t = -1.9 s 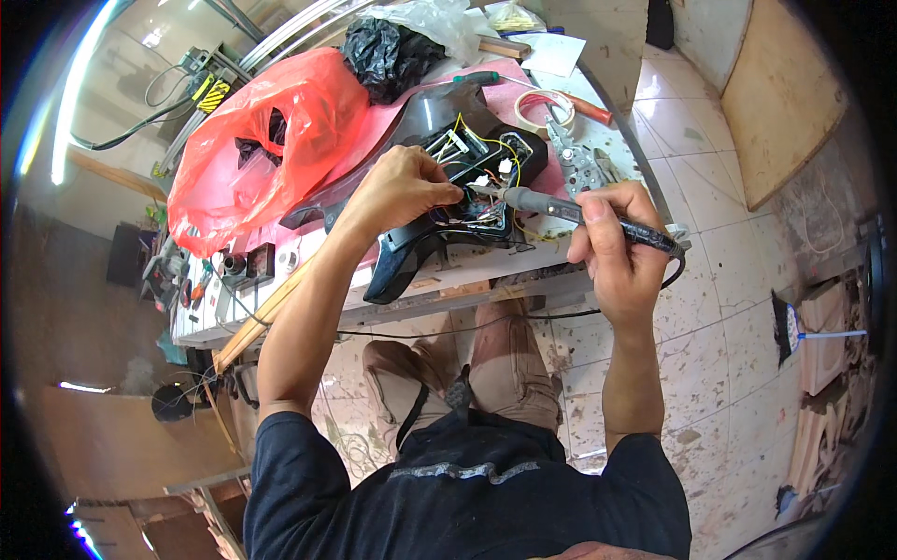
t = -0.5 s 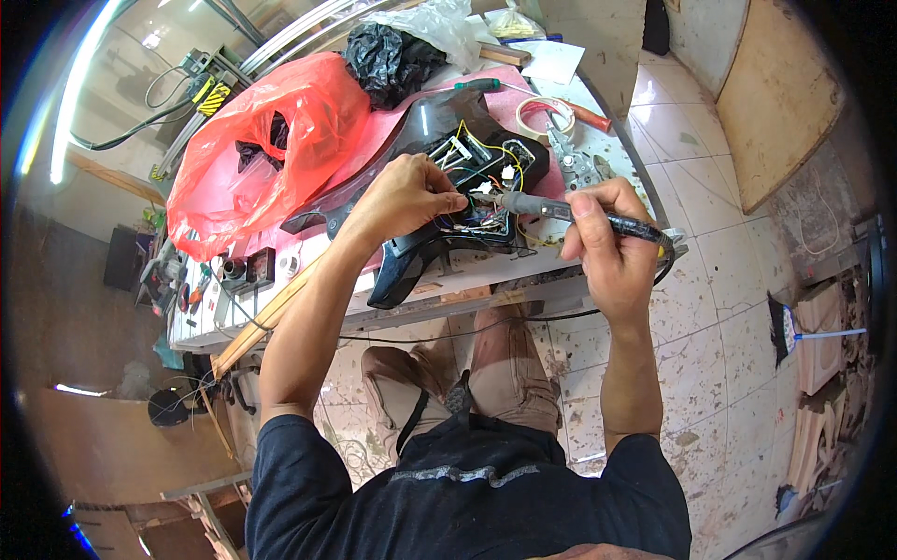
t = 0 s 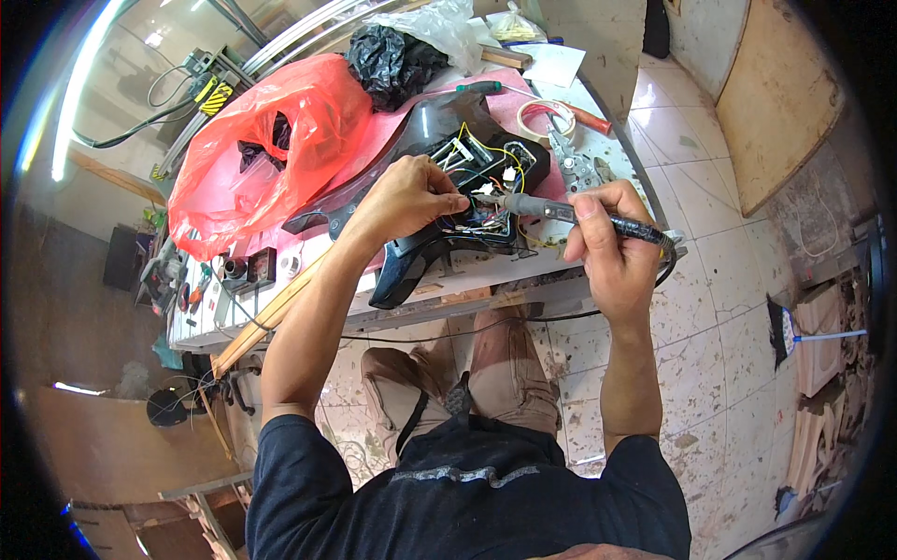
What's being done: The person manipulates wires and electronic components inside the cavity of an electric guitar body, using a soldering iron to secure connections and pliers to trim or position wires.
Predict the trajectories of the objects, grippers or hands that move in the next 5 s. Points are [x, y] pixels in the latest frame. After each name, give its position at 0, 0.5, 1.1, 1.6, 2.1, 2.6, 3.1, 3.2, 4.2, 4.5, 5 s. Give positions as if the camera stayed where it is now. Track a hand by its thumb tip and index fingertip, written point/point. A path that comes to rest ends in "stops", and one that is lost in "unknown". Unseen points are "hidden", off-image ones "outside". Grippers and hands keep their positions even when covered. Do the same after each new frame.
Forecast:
soldering iron: [559, 211] [563, 213] [592, 211] [620, 207] [694, 243] [685, 222] [681, 223] [683, 222] [683, 234] [679, 228] [682, 224]
thin red and black wires: [465, 209] [466, 209] [466, 209] [465, 208] [463, 209] [465, 208] [465, 208] [465, 208] [465, 211] [465, 211] [430, 204]
left hand: [464, 206]/[443, 208] [465, 205]/[444, 208] [464, 206]/[444, 209] [462, 208]/[443, 206] [459, 209]/[436, 209] [457, 212]/[440, 207] [462, 213]/[442, 211] [462, 212]/[441, 210] [454, 218]/[444, 209] [453, 220]/[446, 207] [336, 240]/[366, 278]
right hand: [580, 197]/[578, 213] [584, 199]/[581, 214] [631, 201]/[616, 210] [681, 222]/[657, 218] [737, 272]/[713, 250] [744, 276]/[717, 257] [742, 276]/[716, 256] [742, 277]/[717, 257] [743, 282]/[717, 260] [743, 277]/[717, 257] [755, 285]/[725, 259]

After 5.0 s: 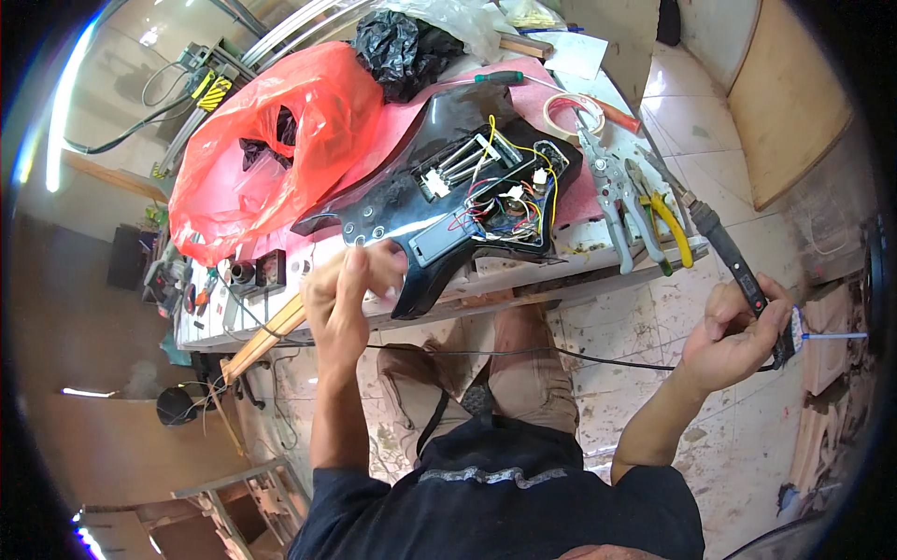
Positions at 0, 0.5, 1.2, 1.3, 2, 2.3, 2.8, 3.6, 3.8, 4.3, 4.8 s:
soldering iron: [720, 241] [525, 226] [216, 300] [210, 276] [248, 258] [240, 259] stops
thin red and black wires: [465, 220] [465, 220] [465, 220] [465, 220] [465, 220] [465, 220] [465, 220] [465, 220] [476, 208] [497, 185] [500, 182]
left hand: [358, 248]/[391, 288] [381, 373]/[394, 405] [421, 374]/[436, 391] [421, 374]/[437, 391] [415, 376]/[426, 392] [409, 381]/[420, 395] [424, 384]/[424, 394] [438, 301]/[442, 287] [491, 208]/[497, 193] [504, 202]/[510, 192] [504, 198]/[501, 185]
right hand: [785, 307]/[757, 277] [691, 354]/[656, 256] [202, 300]/[218, 289] [192, 282]/[213, 276] [233, 250]/[260, 277] [296, 237]/[306, 234] [605, 105]/[631, 115] [550, 142]/[558, 147] [530, 179]/[539, 186] [542, 176]/[552, 185] [534, 182]/[547, 183]

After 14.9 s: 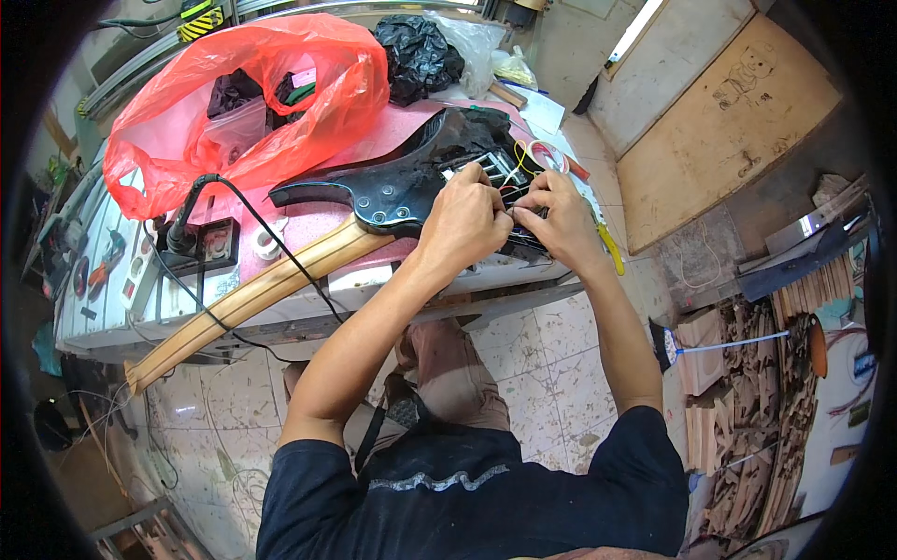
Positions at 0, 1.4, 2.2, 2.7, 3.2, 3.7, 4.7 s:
left hand: [500, 216]/[497, 209] [499, 218]/[496, 209] [480, 193]/[493, 189] [464, 187]/[483, 180] [468, 187]/[484, 180] unknown

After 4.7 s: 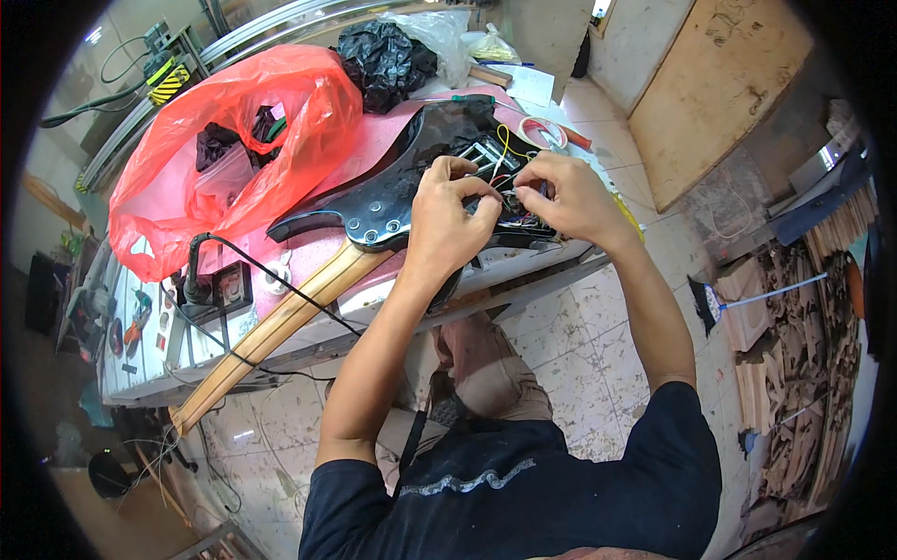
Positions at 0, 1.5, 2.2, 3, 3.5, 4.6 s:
left hand: [485, 199]/[493, 189] [478, 207]/[487, 200] [476, 205]/[486, 198] [475, 205]/[485, 197] stops
right hand: [525, 191]/[525, 185] [537, 207]/[528, 205] [533, 206]/[534, 201] [521, 199]/[523, 183] [561, 172]/[551, 166] [561, 203]/[554, 198]

